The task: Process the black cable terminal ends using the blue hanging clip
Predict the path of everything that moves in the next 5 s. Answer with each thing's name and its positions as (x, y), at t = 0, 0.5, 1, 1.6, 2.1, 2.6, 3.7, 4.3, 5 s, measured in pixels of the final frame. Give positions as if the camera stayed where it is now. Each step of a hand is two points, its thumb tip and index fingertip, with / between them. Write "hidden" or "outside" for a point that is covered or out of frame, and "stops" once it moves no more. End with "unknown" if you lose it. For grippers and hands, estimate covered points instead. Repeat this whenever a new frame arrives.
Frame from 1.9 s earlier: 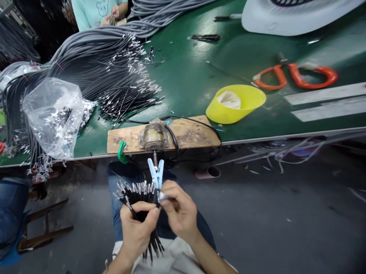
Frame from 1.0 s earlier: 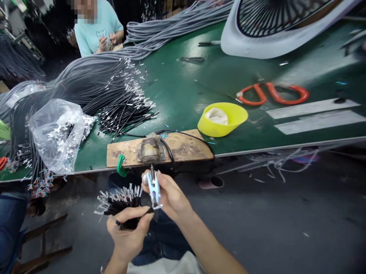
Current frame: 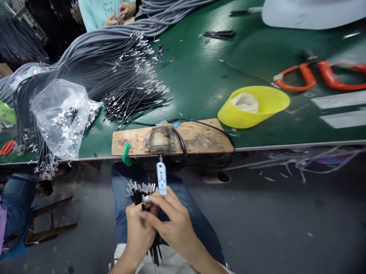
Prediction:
bundle of black cables: (145, 215) (146, 215) (145, 216) (142, 213) (132, 207) (137, 216) (130, 207) (134, 202) (137, 212)
left hand: (156, 204)/(165, 211) (157, 206)/(160, 212) (160, 208)/(167, 219) (160, 207)/(163, 209) (155, 205)/(152, 202) (151, 205)/(156, 219) (152, 211)/(147, 207) (158, 206)/(154, 204) (151, 211)/(162, 210)
right hand: (148, 207)/(145, 206) (159, 198)/(156, 207) (163, 202)/(163, 208) (163, 200)/(160, 203) (159, 165)/(155, 179) (161, 206)/(166, 198) (166, 165)/(160, 177) (179, 164)/(169, 180) (169, 211)/(171, 220)

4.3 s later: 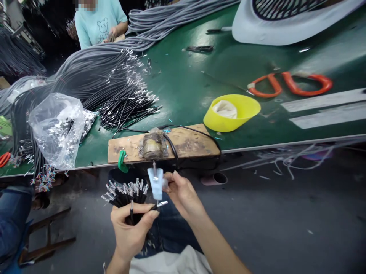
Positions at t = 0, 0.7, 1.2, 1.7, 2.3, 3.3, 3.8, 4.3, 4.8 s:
bundle of black cables: (132, 209) (135, 220) (139, 221) (142, 222) (141, 219) (142, 220) (137, 215) (137, 214) (129, 208)
left hand: (155, 213)/(151, 211) (149, 218)/(159, 217) (149, 229)/(163, 235) (155, 219)/(161, 224) (157, 216)/(161, 222) (163, 220)/(164, 225) (151, 208)/(156, 212) (158, 215)/(160, 216) (152, 209)/(154, 209)
right hand: (171, 170)/(165, 185) (165, 217)/(167, 225) (152, 227)/(150, 226) (163, 206)/(163, 219) (161, 204)/(165, 218) (160, 202)/(164, 215) (169, 220)/(162, 221) (163, 202)/(159, 207) (155, 167)/(149, 177)

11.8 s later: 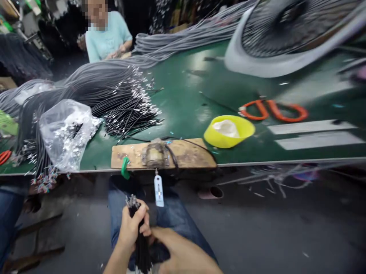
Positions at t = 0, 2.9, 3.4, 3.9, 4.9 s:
bundle of black cables: (140, 234) hidden (139, 238) (148, 231) (148, 235)
right hand: (148, 255)/(142, 238) (69, 235)/(67, 220) (130, 221)/(121, 207) (160, 204)/(164, 216) (164, 206)/(161, 212)

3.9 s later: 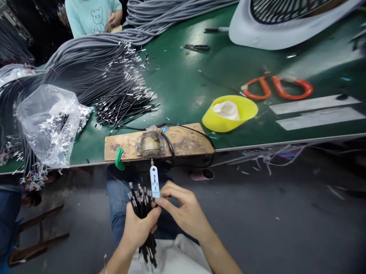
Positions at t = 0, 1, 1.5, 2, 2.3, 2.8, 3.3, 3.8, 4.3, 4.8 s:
bundle of black cables: (144, 221) (145, 224) (137, 213) (133, 212) (133, 212) (139, 221) (140, 226) (142, 223) (143, 222) (135, 213)
left hand: (158, 206)/(151, 208) (158, 213)/(151, 215) (155, 205)/(152, 205) (150, 204)/(148, 203) (151, 202)/(151, 203) (154, 210)/(152, 212) (154, 210)/(149, 212) (154, 208)/(153, 214) (159, 215)/(152, 216) (157, 210)/(156, 211)
right hand: (155, 195)/(160, 206) (159, 197)/(157, 204) (156, 196)/(152, 198) (154, 166)/(143, 174) (160, 164)/(144, 172) (160, 203)/(160, 204) (152, 200)/(153, 210) (156, 197)/(152, 203) (158, 200)/(154, 205) (159, 197)/(150, 197)

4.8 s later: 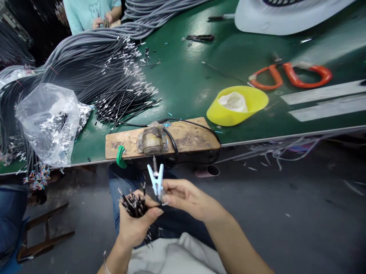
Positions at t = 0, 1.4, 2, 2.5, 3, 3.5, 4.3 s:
bundle of black cables: (137, 212) (143, 226) (143, 224) (146, 222) (141, 217) (145, 223) hidden
right hand: (162, 195)/(153, 195) (159, 196)/(160, 209) (162, 200)/(158, 203) (165, 199)/(161, 204) (161, 193)/(164, 204) (163, 199)/(161, 203) (160, 164)/(145, 173)

